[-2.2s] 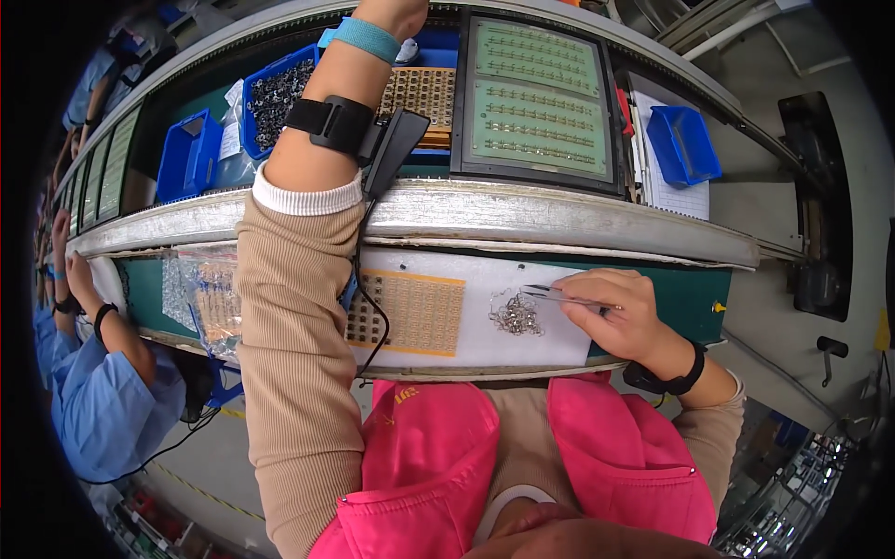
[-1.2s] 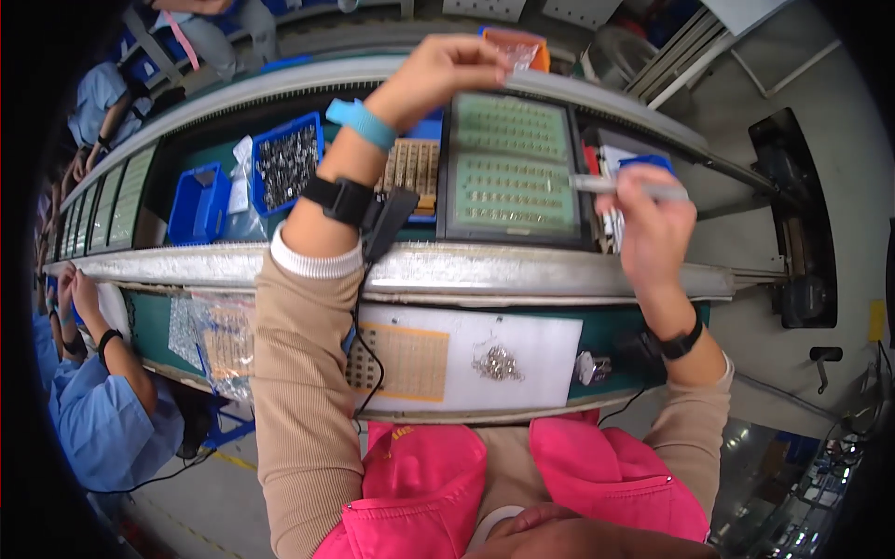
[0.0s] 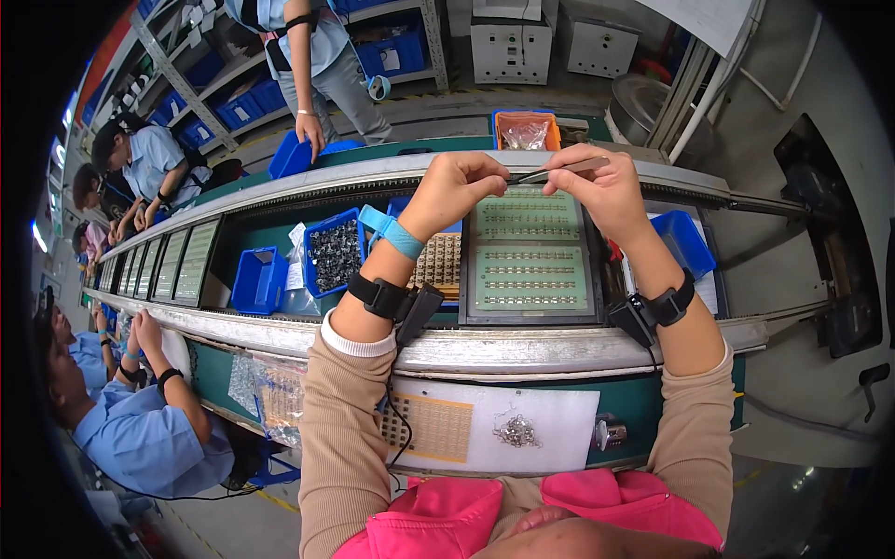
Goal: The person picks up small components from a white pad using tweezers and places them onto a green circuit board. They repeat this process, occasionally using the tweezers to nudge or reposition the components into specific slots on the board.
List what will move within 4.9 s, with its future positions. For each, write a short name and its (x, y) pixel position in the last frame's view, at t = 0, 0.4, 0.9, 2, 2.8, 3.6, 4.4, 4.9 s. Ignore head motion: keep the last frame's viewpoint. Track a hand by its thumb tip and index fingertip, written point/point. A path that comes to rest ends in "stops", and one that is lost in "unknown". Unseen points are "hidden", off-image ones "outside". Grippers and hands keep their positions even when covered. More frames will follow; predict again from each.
metal tweezers: (562, 169) (559, 171) (562, 160) hidden (627, 239) (555, 431) (571, 178) (558, 154)
left hand: (501, 184)/(505, 181) (502, 180)/(502, 182) (495, 179)/(489, 182) (497, 194)/(495, 189) (485, 168)/(484, 163) (468, 134)/(473, 137) (510, 191)/(522, 178) (506, 187)/(509, 182)

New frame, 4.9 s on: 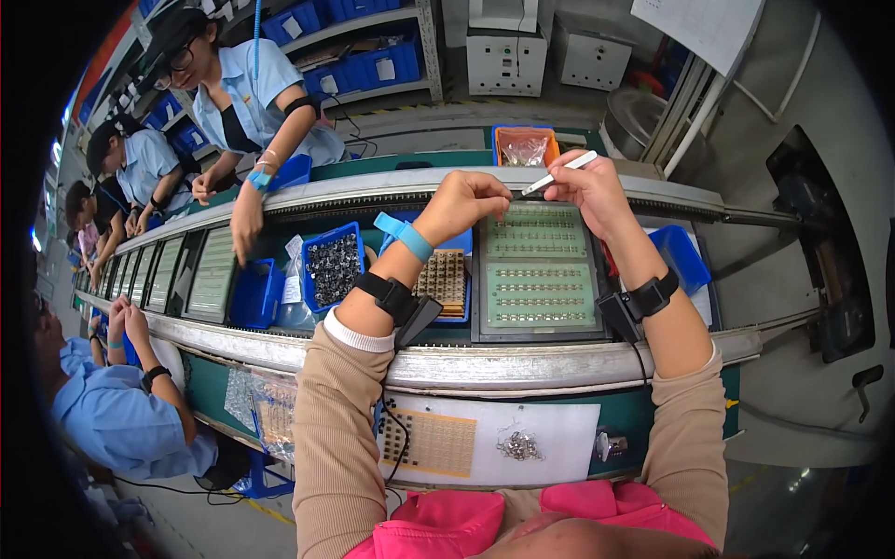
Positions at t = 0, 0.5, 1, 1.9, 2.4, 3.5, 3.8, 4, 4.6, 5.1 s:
metal tweezers: (559, 173) (551, 183) (553, 188) (549, 193) (542, 192) (534, 184) (535, 184) (532, 185) (542, 181) (552, 180)
left hand: (507, 206)/(510, 201) (506, 201)/(507, 200) (508, 202)/(512, 204) (510, 212)/(517, 211) (505, 208)/(506, 205) (493, 207)/(495, 200) (491, 207)/(493, 200) (488, 205)/(488, 198) (493, 200)/(494, 194) (493, 198)/(495, 193)
right hand: (555, 168)/(554, 169) (549, 185)/(544, 179) (549, 190)/(544, 186) (547, 194)/(544, 192) (538, 192)/(534, 189) (524, 189)/(522, 190) (527, 187)/(524, 188) (525, 187)/(521, 186) (536, 184)/(531, 179) (545, 183)/(538, 177)

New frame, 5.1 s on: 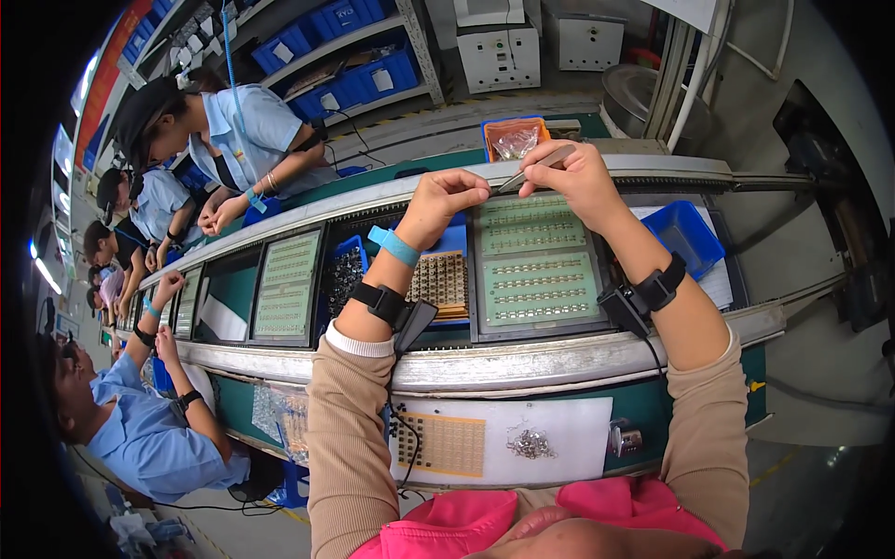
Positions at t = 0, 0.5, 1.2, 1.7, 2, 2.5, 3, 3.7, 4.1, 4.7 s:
metal tweezers: (534, 168) (529, 176) (530, 173) (530, 171) (528, 171) (573, 138) (552, 189) (509, 160) (539, 160) (536, 187)
left hand: (483, 194)/(484, 189) (487, 200)/(487, 200) (485, 210)/(485, 206) (487, 209)/(489, 204) (486, 211)/(489, 205) (482, 211)/(489, 204) (469, 196)/(471, 189) (477, 196)/(479, 190) (495, 203)/(496, 197) (498, 209)/(500, 204)

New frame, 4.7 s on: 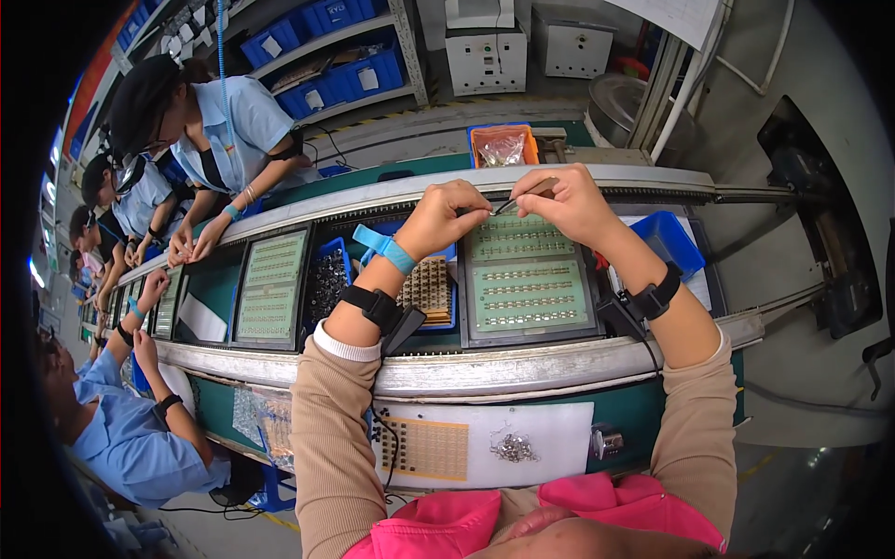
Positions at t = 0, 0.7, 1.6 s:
right hand: (521, 203)/(516, 199) (535, 189)/(530, 180) (531, 203)/(525, 197)

